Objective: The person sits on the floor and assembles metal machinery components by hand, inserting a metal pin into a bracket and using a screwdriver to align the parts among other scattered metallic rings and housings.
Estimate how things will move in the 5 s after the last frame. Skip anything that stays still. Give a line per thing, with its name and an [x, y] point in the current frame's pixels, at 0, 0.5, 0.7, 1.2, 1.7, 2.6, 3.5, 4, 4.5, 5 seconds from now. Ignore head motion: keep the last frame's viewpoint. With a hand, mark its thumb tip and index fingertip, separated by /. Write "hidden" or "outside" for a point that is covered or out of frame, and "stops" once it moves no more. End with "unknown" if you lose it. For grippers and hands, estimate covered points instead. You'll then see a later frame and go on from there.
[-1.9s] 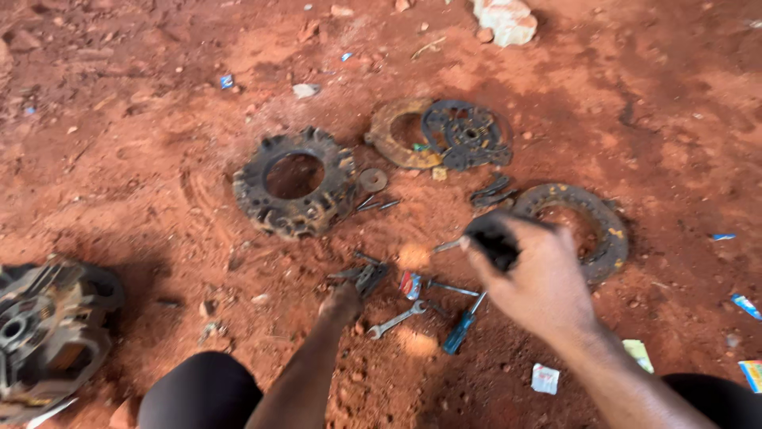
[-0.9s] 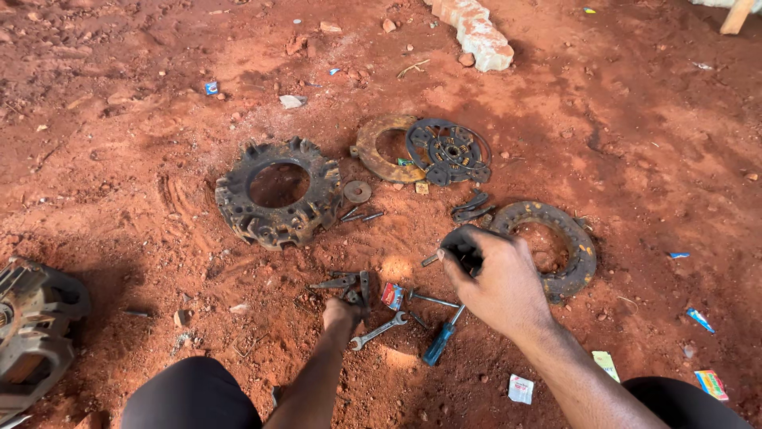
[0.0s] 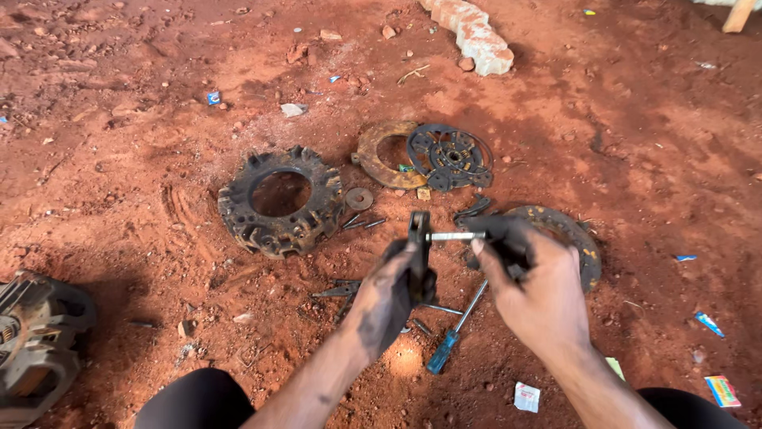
silver metal pin: [456, 236] [430, 256] [433, 248] [426, 247] [433, 250] [435, 260] [434, 261] [424, 261] [443, 251] [445, 257]
dark forked metal lever with bolt: [419, 253] [404, 263] [406, 260] [403, 257] [406, 259] [406, 269] [420, 270] [440, 273] [423, 260] [416, 268]
left hand: [408, 243]/[429, 243] [379, 244]/[408, 254] [381, 243]/[409, 249] [382, 241]/[408, 248] [386, 244]/[410, 254] [386, 251]/[411, 270] [392, 248]/[427, 275] [447, 291]/[451, 281] [406, 254]/[413, 263] [396, 254]/[420, 270]
right hand: [484, 250]/[477, 232] [452, 273]/[448, 252] [456, 260]/[454, 241] [453, 267]/[447, 248] [462, 264]/[455, 246] [461, 274]/[456, 259] [453, 252]/[448, 274] [462, 260]/[449, 296] [463, 257]/[458, 265] [510, 239]/[487, 243]

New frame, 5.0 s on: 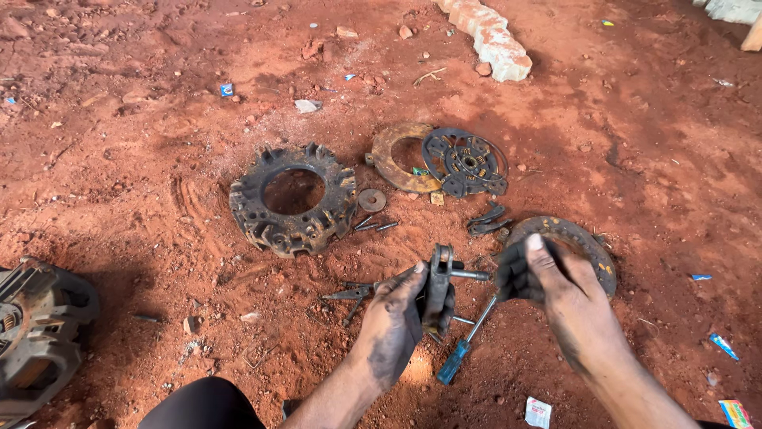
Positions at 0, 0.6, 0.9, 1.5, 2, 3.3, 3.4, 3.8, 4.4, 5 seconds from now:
silver metal pin: [468, 274] [470, 283] [467, 271] [467, 281] [476, 268] [472, 264] [471, 259] [510, 258] [469, 290] [467, 292]
dark forked metal lever with bolt: [438, 284] [441, 292] [435, 281] [442, 292] [444, 275] [434, 266] [428, 263] [419, 260] [435, 289] [431, 293]
left hand: [418, 269]/[441, 286] [421, 281]/[447, 283] [415, 269]/[446, 277] [428, 284]/[449, 294] [405, 263]/[446, 271] [426, 265]/[440, 275] [417, 263]/[436, 270] [424, 289]/[426, 272] [454, 322]/[428, 255] [450, 323]/[424, 251]
right hand: [535, 258]/[509, 260] [495, 272]/[491, 296] [591, 262]/[589, 265] [491, 291]/[490, 302] [501, 281]/[497, 296] [503, 275]/[500, 302] [504, 275]/[499, 261] [534, 278]/[530, 261] [490, 308]/[486, 285] [492, 309]/[488, 291]

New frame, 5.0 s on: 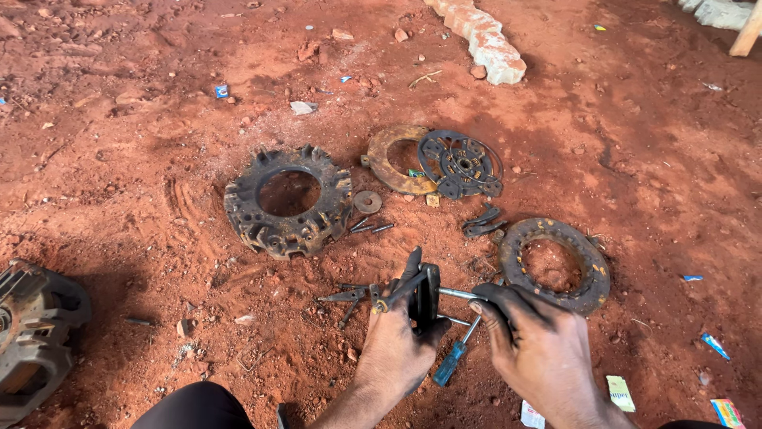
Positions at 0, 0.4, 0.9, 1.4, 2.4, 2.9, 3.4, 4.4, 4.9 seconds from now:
silver metal pin: [462, 294] [461, 304] [459, 302] [449, 287] [452, 290] [462, 294] [460, 291] [459, 272] [452, 265]
dark forked metal lever with bolt: [426, 296] [429, 304] [439, 298] [421, 274] [422, 279] [424, 279] [423, 282] [430, 271] [484, 305]
left hand: [445, 325]/[419, 253] [435, 338]/[433, 280] [436, 324]/[415, 259] [422, 298]/[417, 270] [426, 307]/[420, 288] [422, 303]/[421, 252] [421, 304]/[424, 259] [440, 297]/[427, 260] [452, 328]/[472, 272]
right hand: [487, 311]/[482, 292] [479, 300]/[494, 349] [457, 314]/[461, 312] [462, 286]/[472, 322] [469, 311]/[481, 314] [488, 298]/[491, 334] [480, 316]/[483, 297] [471, 293]/[472, 290] [495, 307]/[478, 269]

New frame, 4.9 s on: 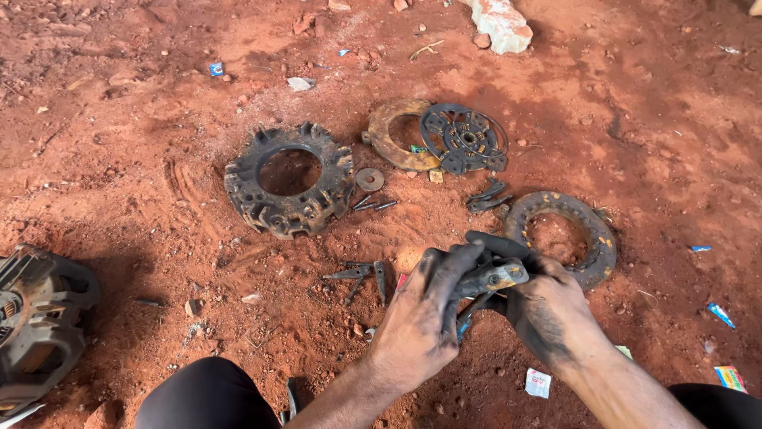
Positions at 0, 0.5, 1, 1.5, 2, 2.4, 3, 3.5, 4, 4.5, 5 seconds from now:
silver metal pin: [457, 241] [450, 233] [442, 225] [534, 216] [497, 225] [496, 236] [518, 213] [467, 251] [472, 251] [481, 265] [473, 255]
dark forked metal lever with bolt: [489, 280] [443, 260] [338, 241] [312, 358] hidden hidden hidden hidden hidden hidden hidden
dark forked metal lever with bolt: [380, 281] [380, 281] [380, 281] [380, 281] [380, 281] [389, 275] [473, 200] [440, 253] stops
left hand: [456, 304]/[476, 246] [467, 274]/[452, 269] [343, 197]/[347, 211] [317, 352]/[306, 355] [410, 317]/[400, 295] [402, 293]/[376, 285] [456, 238]/[452, 207] [441, 275]/[442, 243] [449, 276]/[449, 247] [460, 287]/[449, 266] [451, 282]/[450, 257]
right hand: [501, 282]/[483, 245] [490, 283]/[476, 259] [487, 240]/[466, 230] [555, 239]/[550, 220] [518, 251]/[510, 228] [518, 255]/[511, 241] [533, 229]/[539, 219] [487, 263]/[484, 242] [489, 262]/[490, 243] [508, 250]/[511, 285] [503, 261]/[499, 267]

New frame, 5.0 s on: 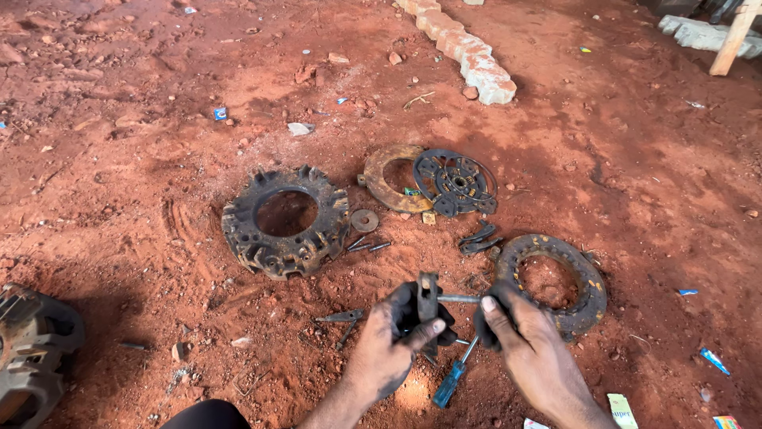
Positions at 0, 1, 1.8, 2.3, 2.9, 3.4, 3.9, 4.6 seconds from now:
silver metal pin: [460, 299] [457, 313] [465, 314] [447, 313] [468, 314] [471, 315] [437, 322] [459, 318]
dark forked metal lever with bolt: [427, 305] [442, 334] [436, 311] [446, 323] [437, 327] [438, 327] [452, 341] [448, 326]
left hand: [439, 327]/[437, 302] [442, 345]/[443, 312] [417, 298]/[437, 314] [445, 319]/[459, 328] [425, 317]/[452, 313] [431, 314]/[457, 312] [413, 300]/[464, 318] [409, 302]/[457, 305]
right hand: [488, 306]/[485, 311] [480, 324]/[483, 302] [480, 329]/[471, 322] [480, 325]/[470, 331] [495, 316]/[482, 308] [502, 316]/[486, 309] [477, 327]/[465, 333] [486, 324]/[475, 321]

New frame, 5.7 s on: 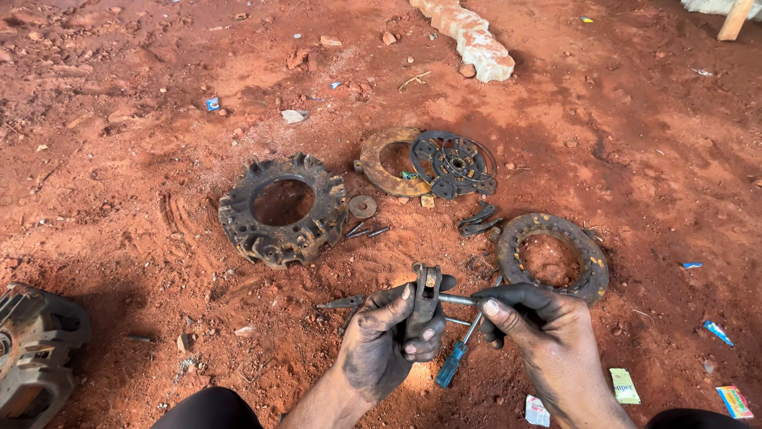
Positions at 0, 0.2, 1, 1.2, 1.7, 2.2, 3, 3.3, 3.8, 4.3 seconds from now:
left hand: [403, 287]/[448, 285] [405, 285]/[450, 283] [407, 292]/[450, 292] [403, 291]/[449, 291] [401, 288]/[438, 284] [394, 285]/[440, 283] [396, 286]/[446, 284] [397, 285]/[447, 283] [402, 287]/[450, 289] [413, 298]/[445, 300]
right hand: [490, 308]/[480, 300] [489, 309]/[479, 301] [485, 310]/[475, 304] [486, 308]/[476, 302] [494, 301]/[487, 302] [496, 304]/[487, 301] [491, 309]/[483, 298] [489, 310]/[487, 289] [485, 310]/[477, 302] [478, 301]/[474, 326]

